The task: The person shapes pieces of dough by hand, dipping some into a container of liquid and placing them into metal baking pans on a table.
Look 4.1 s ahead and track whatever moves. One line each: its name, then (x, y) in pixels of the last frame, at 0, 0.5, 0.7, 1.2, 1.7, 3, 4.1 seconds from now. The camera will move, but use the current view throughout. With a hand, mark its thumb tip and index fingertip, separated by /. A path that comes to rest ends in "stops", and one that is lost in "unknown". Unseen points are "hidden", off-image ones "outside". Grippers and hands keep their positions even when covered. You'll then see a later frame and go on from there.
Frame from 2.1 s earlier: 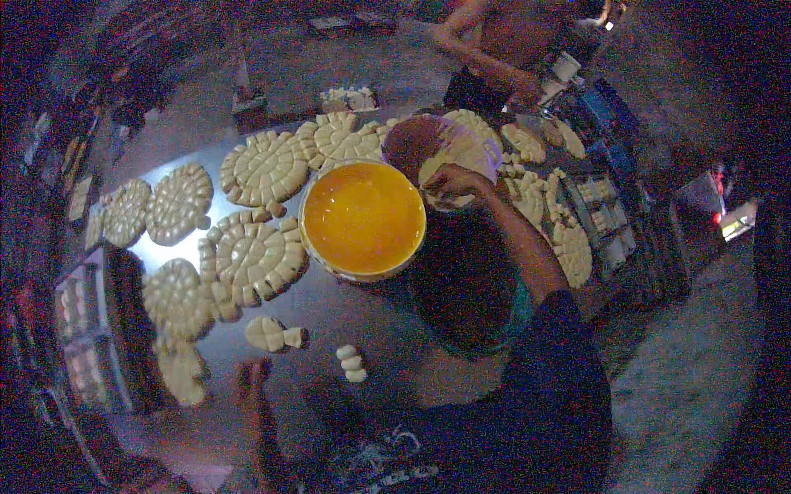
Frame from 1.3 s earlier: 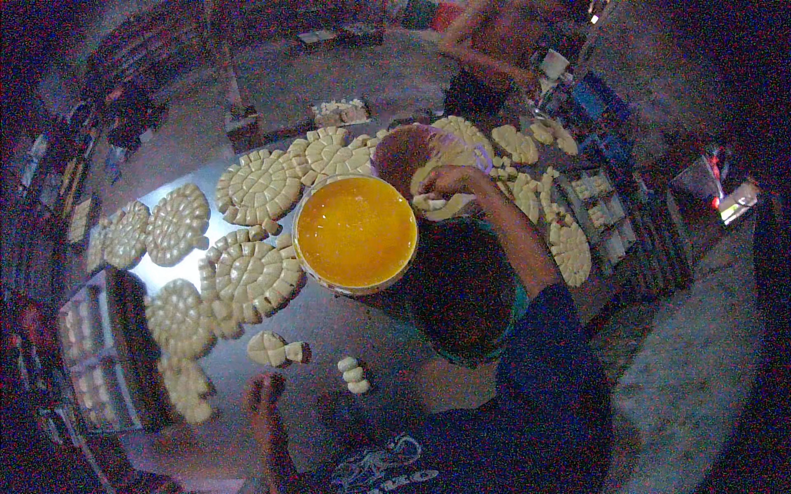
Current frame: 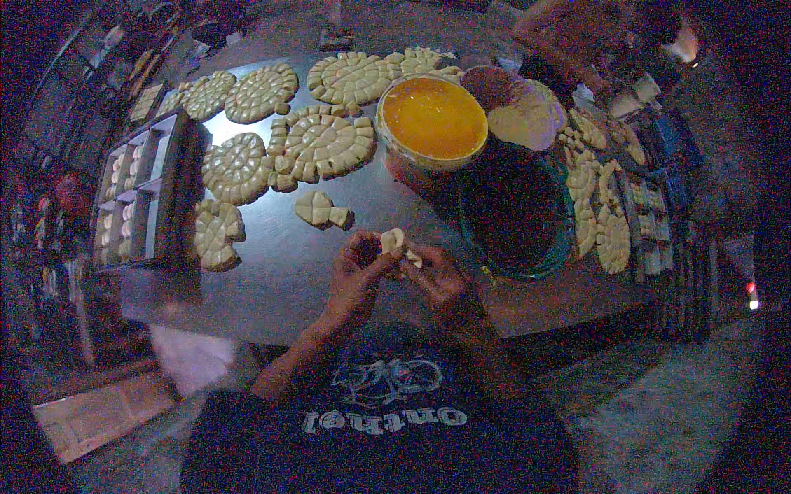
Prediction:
small dough piece: (397, 245) (415, 266) (399, 274) (392, 256) (386, 251) (405, 260) (409, 249)
left hand: (396, 251)/(392, 242) (404, 264)/(409, 260) (393, 252)/(406, 256) (385, 261)/(392, 248) (379, 245)/(388, 239) (367, 238)/(365, 210) (371, 245)/(373, 236)
right hand: (409, 269)/(405, 241) (435, 279)/(425, 260) (422, 284)/(414, 258) (401, 269)/(408, 250) (393, 268)/(391, 253) (412, 264)/(411, 251) (412, 254)/(412, 243)

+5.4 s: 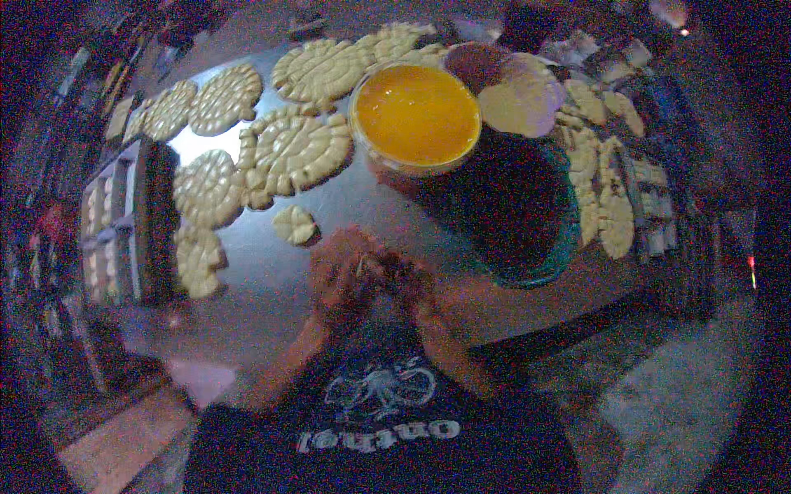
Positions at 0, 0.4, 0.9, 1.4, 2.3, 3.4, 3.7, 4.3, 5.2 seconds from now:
small dough piece: (370, 266) (413, 295) (485, 114) (476, 129) (445, 195) (397, 312) (383, 299) (382, 293) (387, 319)
left hand: (366, 260)/(359, 238) (431, 309)/(431, 265) (317, 248)/(319, 245) (298, 251)/(296, 246) (386, 248)/(405, 243) (395, 303)/(399, 290) (382, 277)/(391, 270) (381, 292)/(390, 268) (386, 320)/(392, 310)
right hand: (379, 273)/(380, 253) (419, 295)/(416, 267) (488, 122)/(479, 111) (470, 130)/(464, 124) (457, 206)/(451, 149) (419, 303)/(410, 284) (403, 307)/(396, 285) (401, 283)/(404, 272) (396, 310)/(402, 297)

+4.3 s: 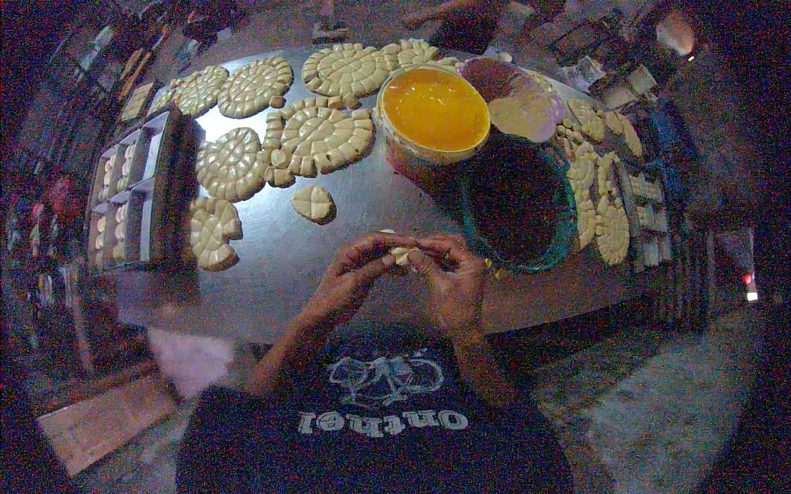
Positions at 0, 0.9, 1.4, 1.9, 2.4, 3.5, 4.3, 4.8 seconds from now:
small dough piece: (402, 256) (402, 288) (400, 294) (415, 275) (406, 258) stops
small dough piece: hidden (318, 212) (318, 212) (318, 212) (318, 212) (373, 285) (371, 284) (448, 207)
left hand: (397, 260)/(405, 240) (399, 292)/(403, 285) (401, 292)/(400, 277) (386, 264)/(380, 237) (299, 216)/(295, 208) (297, 189)/(294, 179) (347, 230)/(393, 228) (425, 276)/(429, 256)
right hand: (415, 255)/(418, 245) (407, 287)/(413, 273) (412, 301)/(414, 294) (426, 280)/(420, 268) (399, 262)/(397, 245) (381, 289)/(382, 270) (381, 283)/(377, 269) (397, 272)/(404, 252)

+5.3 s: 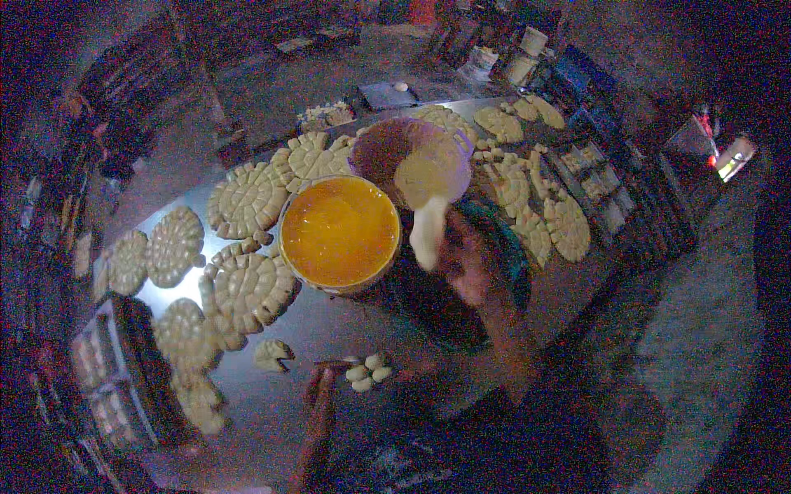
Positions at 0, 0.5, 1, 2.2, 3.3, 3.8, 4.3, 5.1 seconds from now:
small dough piece: (429, 233) (391, 147) (385, 138) (368, 394) (359, 399) (355, 399) (369, 407) (377, 407)
left hand: (330, 372)/(337, 367) (247, 372)/(251, 370) (268, 364)/(273, 360) (356, 395)/(357, 378) (349, 399)/(355, 382) (354, 406)/(353, 388) (357, 407)/(361, 394) (384, 409)/(365, 381)
right hand: (411, 276)/(404, 253) (380, 156)/(378, 145) (381, 142)/(377, 132) (399, 389)/(390, 366) (372, 407)/(357, 392) (368, 401)/(354, 385) (376, 397)/(360, 384) (397, 386)/(386, 373)

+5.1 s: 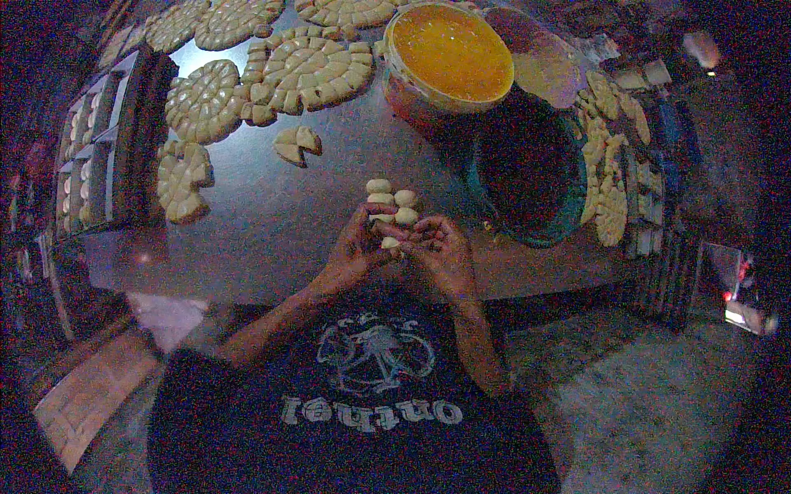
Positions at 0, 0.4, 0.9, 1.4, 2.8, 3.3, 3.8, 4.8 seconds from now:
small dough piece: (392, 246) (405, 189) hidden hidden (402, 179) stops
small dough piece: (309, 141) (309, 141) (309, 141) (343, 174) (493, 71) (488, 83) (411, 163) (399, 217)
small dough piece: (288, 137) (288, 137) (288, 137) (304, 141) (289, 138) stops
left hand: (400, 251)/(394, 210) (342, 190)/(335, 166) (285, 142)/(276, 132) (298, 146)/(295, 135) (300, 188)/(305, 186) (310, 189)/(314, 186) (386, 191)/(413, 186) (383, 221)/(384, 209)
right hand: (431, 228)/(426, 208) (426, 190)/(424, 176) (364, 155)/(364, 141) (361, 147)/(361, 137) (502, 93)/(496, 93) (486, 87)/(484, 93) (461, 154)/(436, 144) (391, 240)/(386, 206)

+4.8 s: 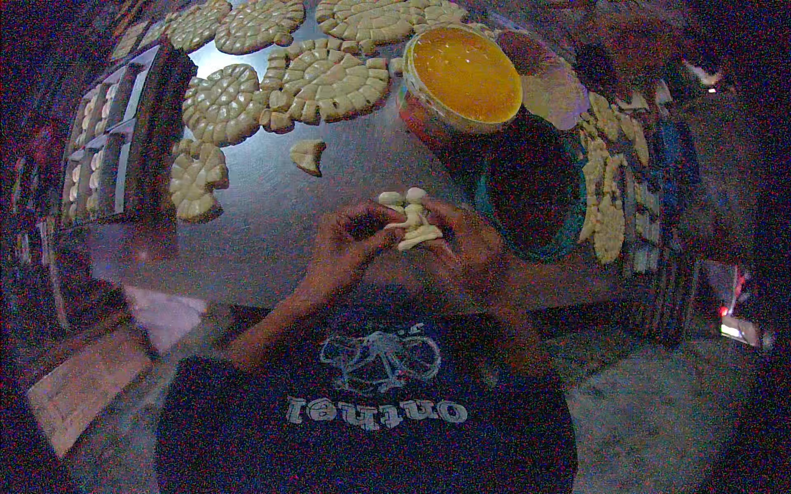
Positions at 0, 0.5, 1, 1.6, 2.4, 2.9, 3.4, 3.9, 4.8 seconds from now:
small dough piece: (417, 231) (396, 233) (400, 215) (393, 232) (389, 257) (436, 216) (434, 208) stops
small dough piece: (309, 148) (309, 148) (309, 148) (309, 148) (309, 148) (309, 148) (315, 147) (361, 204) hidden
small dough piece: (307, 163) (307, 163) (307, 163) (307, 163) (307, 163) (307, 163) (307, 157) (328, 197) (332, 147)
left hand: (399, 234)/(400, 223) (389, 209)/(402, 212) (387, 222)/(393, 205) (387, 223)/(393, 213) (397, 256)/(395, 229) (346, 184)/(336, 168) (314, 158)/(301, 154) (327, 197)/(327, 188) (454, 276)/(453, 247)
right hand: (407, 252)/(403, 220) (415, 244)/(413, 211) (410, 238)/(405, 215) (409, 237)/(407, 214) (413, 263)/(415, 238) (427, 224)/(432, 208) (387, 197)/(393, 181) (411, 184)/(406, 172) (419, 210)/(418, 191)

